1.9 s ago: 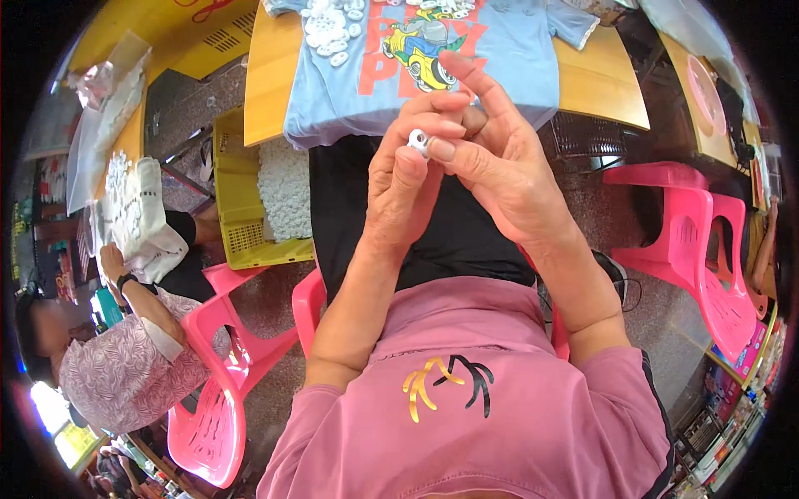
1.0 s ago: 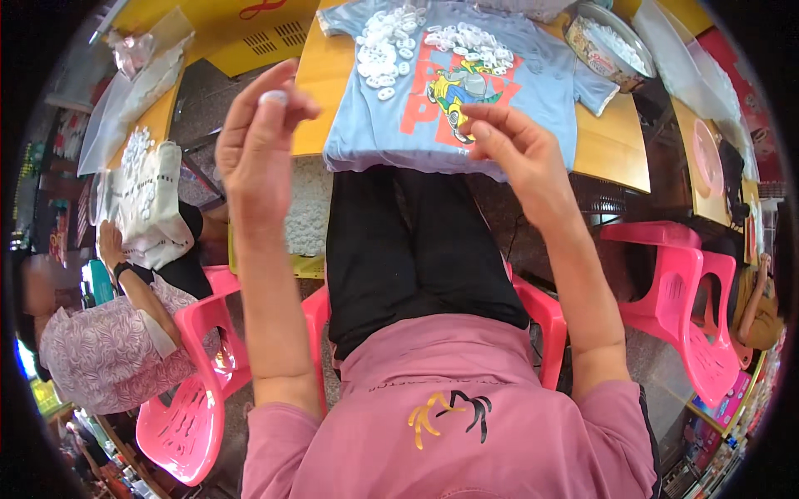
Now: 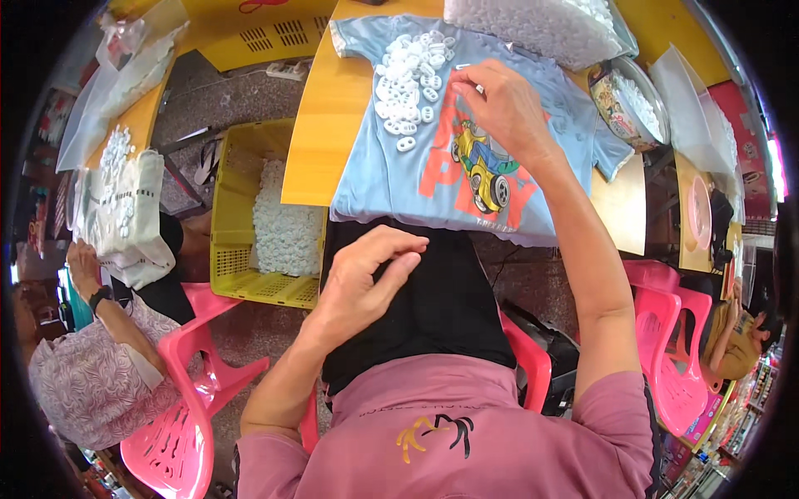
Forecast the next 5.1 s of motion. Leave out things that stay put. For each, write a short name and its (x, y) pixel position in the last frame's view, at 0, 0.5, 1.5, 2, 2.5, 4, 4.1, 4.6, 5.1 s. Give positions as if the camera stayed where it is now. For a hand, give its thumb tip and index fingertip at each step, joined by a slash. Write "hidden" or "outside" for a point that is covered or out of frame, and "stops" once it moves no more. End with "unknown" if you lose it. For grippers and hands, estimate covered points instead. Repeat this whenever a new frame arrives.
left hand: (410, 256)/(420, 244) (428, 257)/(433, 245) (410, 164)/(416, 152) (451, 210)/(455, 202) (524, 278)/(505, 265) (504, 214)/(497, 237) (496, 206)/(497, 233) (507, 202)/(497, 225) (499, 198)/(495, 238)
right hand: (461, 86)/(462, 78) (446, 82)/(451, 77) (439, 228)/(398, 134) (461, 256)/(435, 178) (494, 270)/(471, 230) (490, 258)/(472, 213) (494, 259)/(471, 216) (497, 250)/(470, 197) (496, 271)/(498, 238)

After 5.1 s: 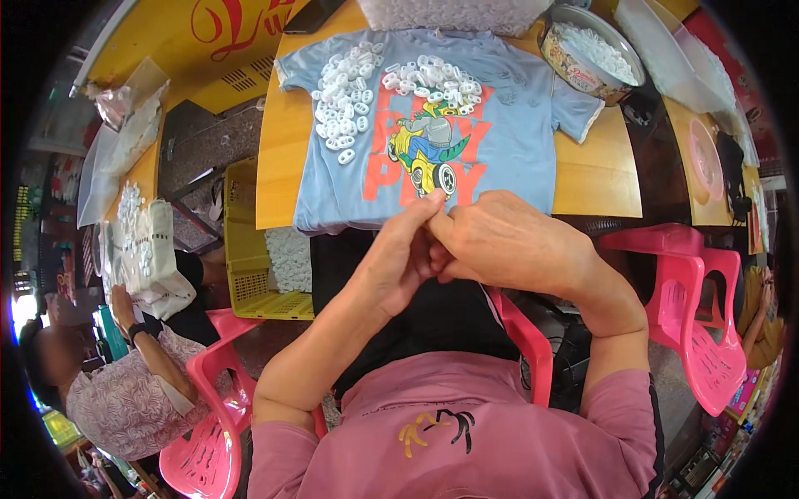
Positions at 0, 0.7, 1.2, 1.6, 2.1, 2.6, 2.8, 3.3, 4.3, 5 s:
white oval two-hole cord lock shell: hidden hidden hidden (383, 102) (399, 149) stops
small white plastic ring insert: hidden hidden hidden hidden hidden hidden hidden (414, 90) (421, 169) (447, 231)
left hand: (432, 187)/(438, 227) (406, 150)/(418, 206) (393, 89)/(390, 75) (386, 108)/(380, 98) (392, 126)/(389, 118) (384, 144)/(380, 132) (403, 153)/(396, 142) (372, 156)/(367, 148) (408, 191)/(410, 173) (439, 242)/(438, 230)
right hand: (451, 261)/(445, 228) (431, 230)/(397, 184) (456, 136)/(446, 116) (462, 139)/(449, 121) (428, 129)/(422, 116) (439, 111)/(441, 104) (436, 94)/(440, 87) (416, 84)/(418, 78) (428, 162)/(432, 180) (537, 151)/(552, 174)

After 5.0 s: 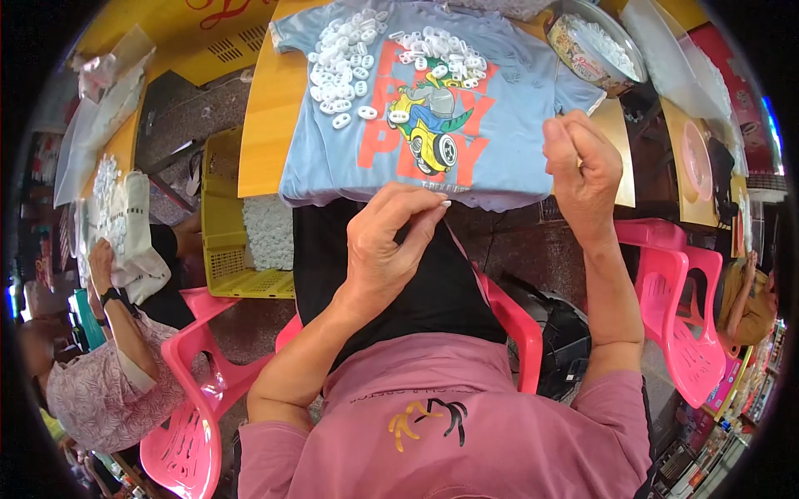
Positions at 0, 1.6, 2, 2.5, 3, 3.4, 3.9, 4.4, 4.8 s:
small white plastic ring insert: (446, 203) (398, 194) (396, 193) (396, 194) (397, 193) (402, 194) (408, 195) (466, 159) (470, 166)
left hand: (436, 215)/(437, 201) (396, 194)/(394, 192) stops
right hand: (545, 127)/(556, 153) (537, 74)/(542, 71) (524, 89)/(527, 84) (543, 90)/(534, 87) (520, 89)/(523, 83) (517, 89)/(521, 82) (550, 71)/(543, 64) (511, 138)/(499, 142) (500, 155)/(485, 162)

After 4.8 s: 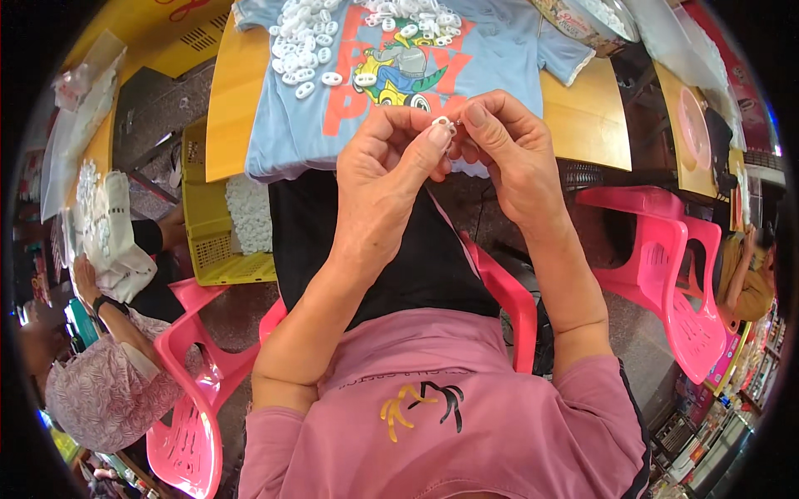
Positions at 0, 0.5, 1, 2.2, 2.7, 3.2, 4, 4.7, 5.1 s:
white oval two-hole cord lock shell: (365, 80) (365, 80) (365, 80) (365, 80) (365, 80) (365, 80) (365, 80) (382, 92) hidden
small white plastic ring insert: (443, 124) (443, 126) (442, 128) (425, 124) (446, 150) (440, 149) (363, 139) (341, 124) hidden
tiny metal spring: (457, 122) (455, 130) (452, 133) hidden hidden (448, 157) hidden hidden hidden
left hand: (442, 127)/(433, 124) (444, 133)/(437, 127) (444, 133)/(438, 131) (423, 126)/(422, 128) (450, 153)/(442, 151) (438, 150)/(436, 151) (368, 145)/(370, 143) (343, 132)/(346, 127) (379, 142)/(381, 130)
right hand: (476, 109)/(461, 119) (470, 110)/(457, 122) (464, 114)/(455, 120) (454, 125)/(457, 109) (456, 145)/(473, 146) (460, 149)/(472, 143) (392, 113)/(395, 109) (396, 95)/(391, 86) (434, 100)/(400, 87)

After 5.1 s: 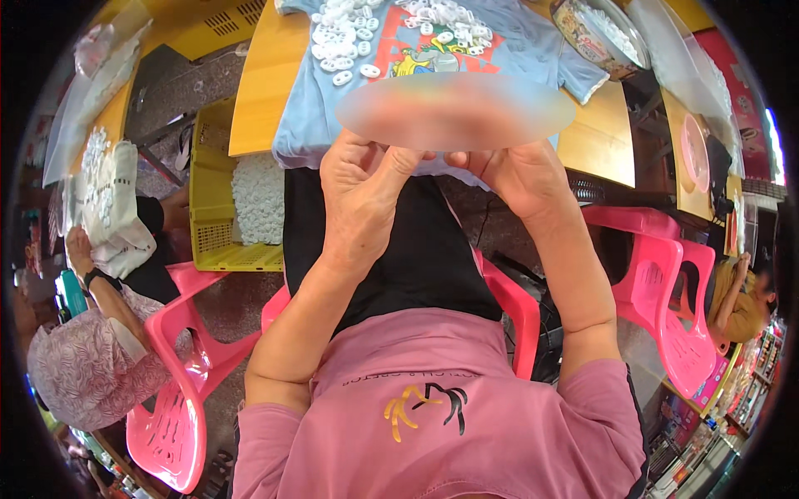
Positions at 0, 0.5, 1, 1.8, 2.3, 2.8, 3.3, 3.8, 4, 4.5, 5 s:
white oval two-hole cord lock shell: hidden hidden hidden (464, 113) (455, 113) (448, 115) (445, 126) (441, 120) (413, 142) (398, 161) (390, 147)
left hand: (423, 130)/(424, 120) (422, 126)/(421, 114) (428, 127)/(429, 116) (440, 129)/(437, 126) (436, 130)/(430, 125) (436, 131)/(429, 128) (434, 137)/(434, 138) (431, 137)/(428, 120) (408, 138)/(445, 126) (398, 182)/(445, 158) (395, 158)/(440, 145)
right hand: (472, 101)/(439, 86) (477, 116)/(452, 95) (473, 127)/(472, 101) (482, 117)/(467, 99) (471, 122)/(465, 99) (461, 129)/(458, 104) (457, 139)/(451, 116) (460, 124)/(448, 92) (442, 142)/(434, 87) (420, 165)/(424, 91) (420, 153)/(420, 86)

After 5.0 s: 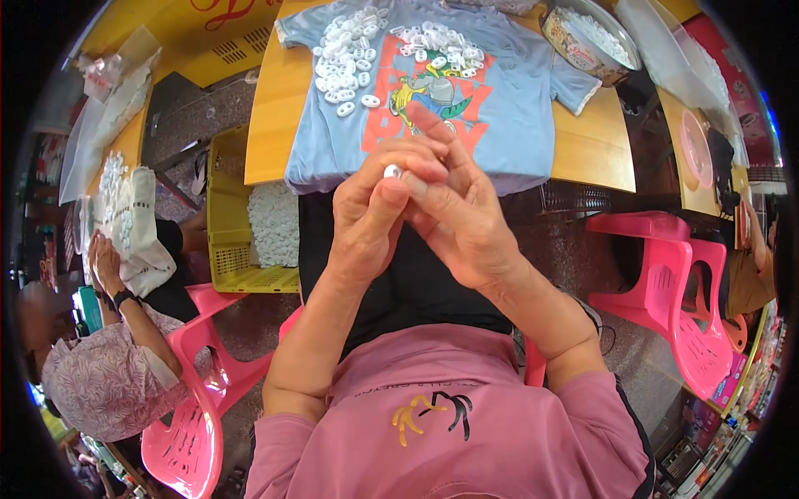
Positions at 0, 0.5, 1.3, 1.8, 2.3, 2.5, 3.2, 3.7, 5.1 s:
white oval two-hole cord lock shell: (393, 173) (411, 154) (447, 132) hidden hidden hidden (477, 124) (380, 182) hidden
left hand: (397, 184)/(439, 169) (388, 162)/(396, 162) (415, 152)/(410, 148) (530, 178)/(551, 109) (532, 190)/(540, 126) (529, 189)/(535, 124) (463, 144)/(463, 132) (370, 190)/(373, 192) (452, 172)/(452, 164)
right hand: (420, 177)/(420, 113) (428, 159)/(418, 126) (456, 136)/(449, 121) (490, 152)/(487, 130) (480, 163)/(482, 144) (480, 161)/(480, 142) (495, 127)/(482, 112) (397, 193)/(394, 174) (481, 76)/(482, 69)

